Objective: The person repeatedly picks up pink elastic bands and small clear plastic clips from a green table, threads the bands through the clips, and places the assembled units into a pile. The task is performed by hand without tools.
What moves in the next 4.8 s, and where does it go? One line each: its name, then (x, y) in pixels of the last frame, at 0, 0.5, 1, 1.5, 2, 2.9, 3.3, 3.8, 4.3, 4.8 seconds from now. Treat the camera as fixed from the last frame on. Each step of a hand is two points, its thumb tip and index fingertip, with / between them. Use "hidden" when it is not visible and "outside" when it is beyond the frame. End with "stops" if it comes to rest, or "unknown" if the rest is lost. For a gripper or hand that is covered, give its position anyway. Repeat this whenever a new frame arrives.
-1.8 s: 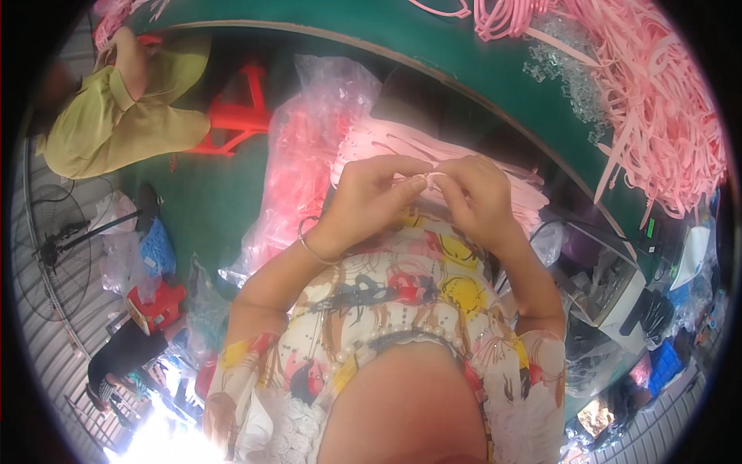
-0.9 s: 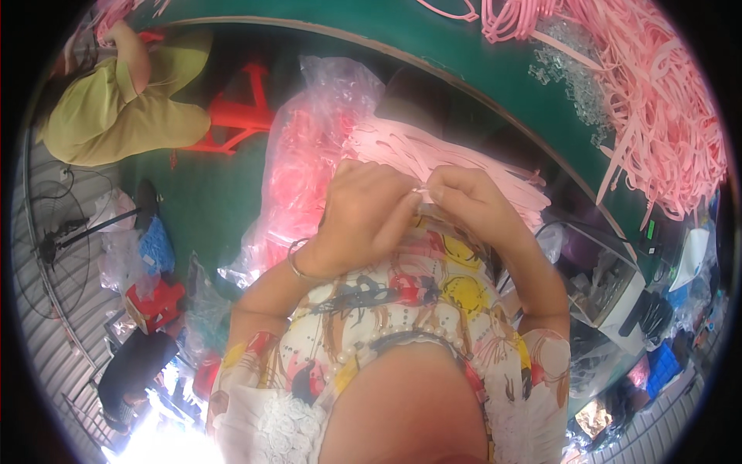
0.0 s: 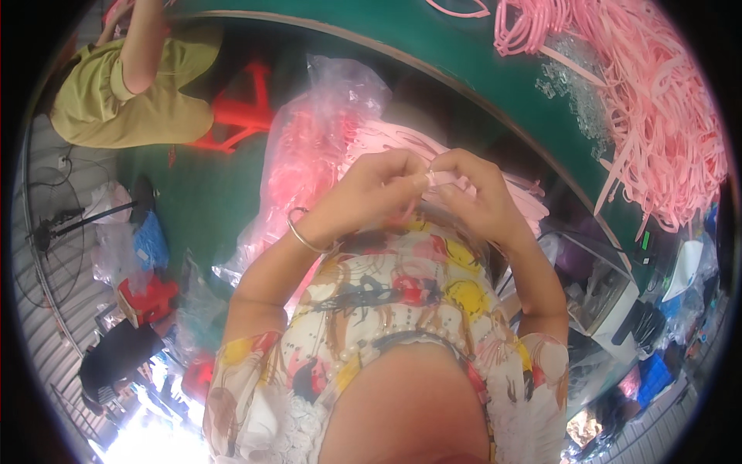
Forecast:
pink goggle frame: (403, 211) (441, 200) (522, 171) (471, 143) (495, 187) (476, 199) (514, 202) (520, 215) (538, 212) (543, 215)
pink elastic strap: (441, 179) (505, 198) (441, 164) (453, 170) (471, 190) (474, 195) (474, 179) (481, 197) (510, 215) (520, 221)
small clear plastic clip: (430, 175) (504, 197) hidden hidden hidden hidden hidden hidden hidden hidden
left hand: (423, 189)/(424, 190) (409, 164)/(431, 176) (332, 110)/(348, 102) (420, 129)/(440, 154) (463, 166)/(476, 159) (467, 172)/(474, 156) (450, 156)/(464, 170) (453, 191)/(443, 202) (495, 194)/(472, 200) (515, 183)/(498, 197)
right hand: (434, 193)/(432, 176) (508, 191)/(505, 178) (594, 219)/(588, 202) (495, 198)/(530, 152) (474, 222)/(505, 154) (454, 198)/(473, 146) (493, 209)/(500, 175) (505, 226)/(504, 193) (524, 226)/(526, 228) (535, 238)/(536, 243)

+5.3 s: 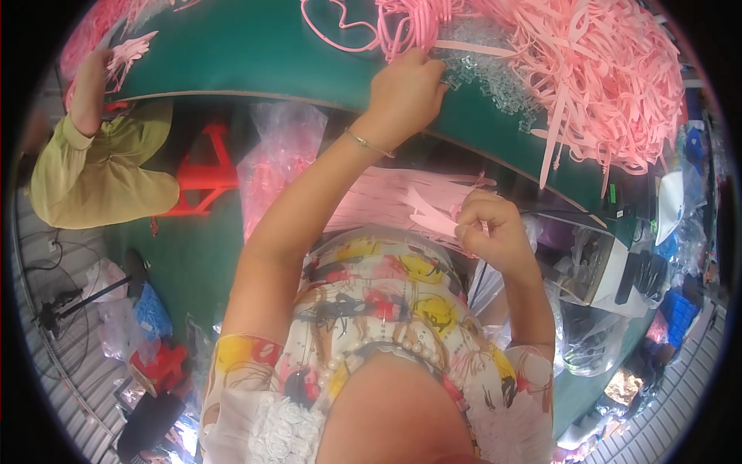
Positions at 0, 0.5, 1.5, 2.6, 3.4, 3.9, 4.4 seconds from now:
pink elastic strap: (431, 215) (429, 228) (426, 235) (421, 252) (407, 258) (424, 230) (420, 214)
small clear plastic clip: hidden (441, 78) (429, 220) (435, 232) (425, 241) (415, 222) (420, 211)
left hand: (442, 86)/(441, 71) (433, 80)/(433, 70) (422, 224)/(428, 213) (412, 239)/(429, 230) (416, 241)/(413, 250) (412, 224)/(418, 233) (409, 212)/(405, 211)
right hand: (458, 232)/(460, 234) (450, 233)/(455, 235) (444, 240)/(449, 237) (443, 231)/(444, 234) (432, 234)/(435, 234) (418, 242)/(418, 219) (425, 218)/(424, 206)

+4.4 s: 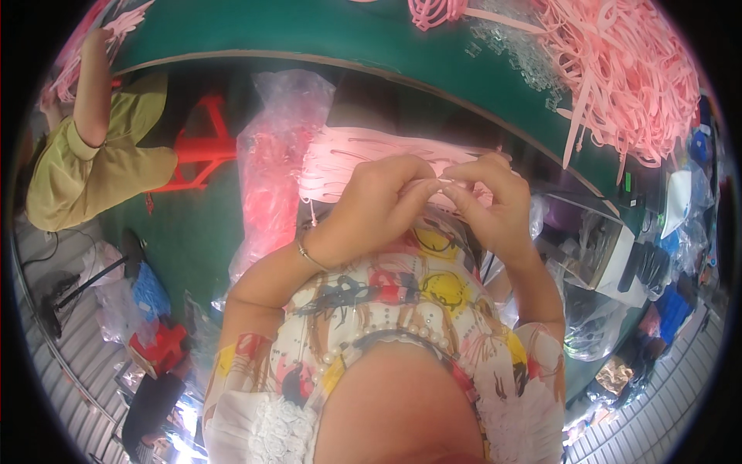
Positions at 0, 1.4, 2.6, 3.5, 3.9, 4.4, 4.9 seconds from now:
pink goggle frame: hidden (330, 112) (224, 249) (258, 241) (243, 217) (226, 237) (227, 243)
pink elastic strap: (445, 186) (333, 152) (248, 281) (277, 286) (272, 273) (254, 288) (253, 288)
pink goggle frame: outside outside (388, 96) (439, 205) (438, 209) (402, 204) (391, 207)
pink elastic strap: hidden hidden hidden hidden (481, 212) (434, 184) (425, 190)
small clear plastic clip: (445, 182) (303, 96) hidden hidden hidden hidden hidden
left hand: (434, 184)/(428, 182) (300, 119)/(324, 98) (376, 106)/(380, 68) (430, 202)/(433, 199) (436, 202)/(433, 202) (398, 184)/(408, 182) (387, 188)/(397, 195)
right hand: (450, 190)/(451, 177) (349, 185)/(349, 178) (389, 99)/(381, 83) (473, 204)/(475, 194) (503, 223)/(489, 211) (447, 192)/(445, 188) (433, 188)/(429, 195)

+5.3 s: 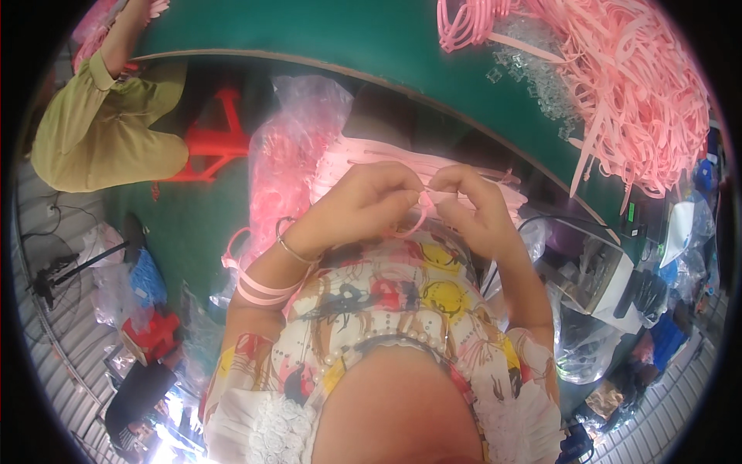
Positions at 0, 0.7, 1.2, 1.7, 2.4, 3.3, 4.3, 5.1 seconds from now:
pink goggle frame: (241, 244) (301, 257) (296, 255) (303, 252) (298, 255) (245, 253) (242, 251) (239, 256)
pink elastic strap: (264, 291) (255, 297) (249, 292) (248, 295) (245, 299) (246, 298) (258, 301) (259, 301)
pink goggle frame: (410, 216) (364, 214) (361, 206) (356, 220) (349, 231) (353, 233) (392, 231) (386, 214)
pink elastic strap: (438, 197) (406, 187) (406, 189) (408, 198) (399, 206) (401, 208) (433, 234) (415, 206)
small clear plastic clip: hidden hidden hidden hidden hidden hidden (481, 132) (412, 196)
left hand: (409, 199)/(415, 198) (376, 189)/(382, 189) (372, 191)/(378, 183) (373, 209)/(375, 206) (359, 213)/(352, 219) (368, 219)/(357, 226) (412, 244)/(409, 245) (408, 215)/(399, 222)
right hand: (434, 202)/(434, 197) (425, 183)/(418, 188) (445, 209)/(443, 210) (445, 193)/(442, 193) (439, 198)/(435, 187) (433, 194)/(430, 194) (488, 142)/(486, 132) (422, 193)/(421, 182)

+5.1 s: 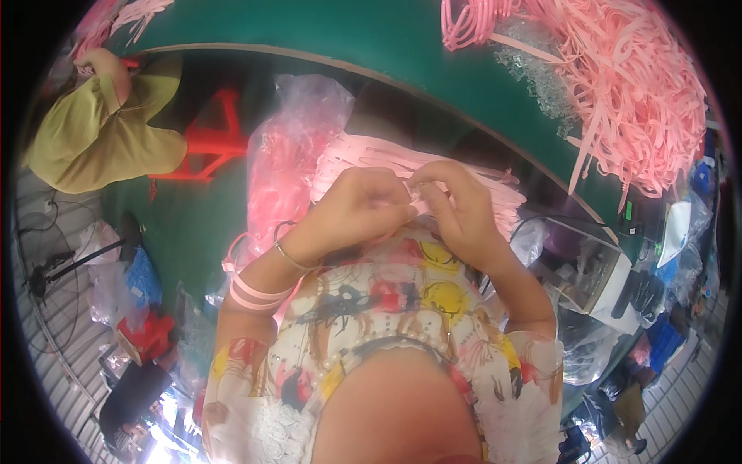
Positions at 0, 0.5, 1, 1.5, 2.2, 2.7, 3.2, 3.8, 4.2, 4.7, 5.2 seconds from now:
pink goggle frame: (239, 249) (238, 253) (235, 249) (236, 267) (241, 269) (238, 272) (235, 275) (234, 270) (230, 267) (226, 262) (222, 258)
pink elastic strap: (257, 296) (254, 295) (251, 292) (254, 304) (262, 300) (262, 308) (256, 302) (255, 296) (273, 288) (272, 280) (259, 293)
pink goggle frame: (388, 209) (372, 237) (373, 235) (389, 204) hidden hidden hidden (385, 184) (480, 128) (497, 135) (438, 172)
pink elastic strap: (417, 202) (405, 206) (410, 222) (408, 206) (416, 188) (411, 193) (409, 198) (416, 177) (485, 194) (370, 187) (407, 161)
small clear plastic clip: (414, 191) (404, 204) (408, 217) (409, 206) (416, 184) (410, 190) (405, 198) (404, 174) (548, 170) hidden hidden
left hand: (410, 210)/(401, 217) (385, 216)/(388, 224) (391, 219)/(389, 227) (392, 206)/(407, 185) (407, 191)/(411, 189) (396, 195)/(397, 188) (399, 203)/(399, 214) (390, 164)/(392, 162) (367, 166)/(395, 176) (344, 134)/(370, 131) (413, 158)/(431, 175)
right hand: (424, 189)/(423, 177) (418, 211)/(414, 202) (422, 216)/(418, 210) (419, 211)/(421, 215) (423, 191)/(426, 189) (424, 199)/(424, 207) (417, 197)/(418, 212) (402, 191)/(402, 180) (549, 182)/(524, 153) (559, 196)/(539, 181) (430, 202)/(452, 139)

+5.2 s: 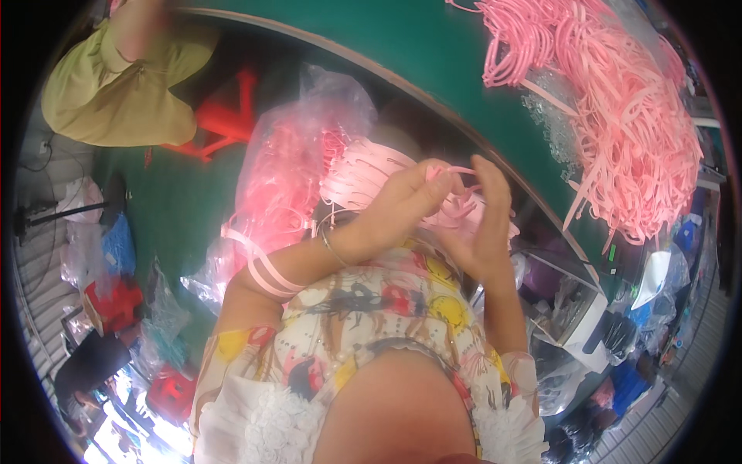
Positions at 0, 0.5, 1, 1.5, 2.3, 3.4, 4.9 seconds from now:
pink goggle frame: (238, 232) (250, 223) (251, 220) (257, 212) (258, 191) (304, 153) (314, 170)
pink elastic strap: (270, 276) (272, 276) (271, 276) (276, 269) (275, 246) (309, 212) (318, 244)
pink goggle frame: (461, 191) (457, 202) (456, 202) (463, 209) (512, 236) (516, 228) (516, 247)
pink elastic strap: (438, 176) (442, 181) (439, 182) (441, 197) (482, 224) (485, 235) (475, 237)
left hand: (450, 173)/(457, 193) (425, 170)/(463, 173) (441, 176)/(455, 163) (436, 169)/(440, 164) (459, 216)/(451, 224) (503, 196)/(489, 200) (490, 220)/(496, 217)
right hand: (447, 217)/(481, 165) (437, 232)/(466, 170) (428, 231)/(457, 173) (450, 212)/(464, 183) (501, 252)/(504, 222) (501, 254)/(503, 257) (494, 246)/(497, 245)

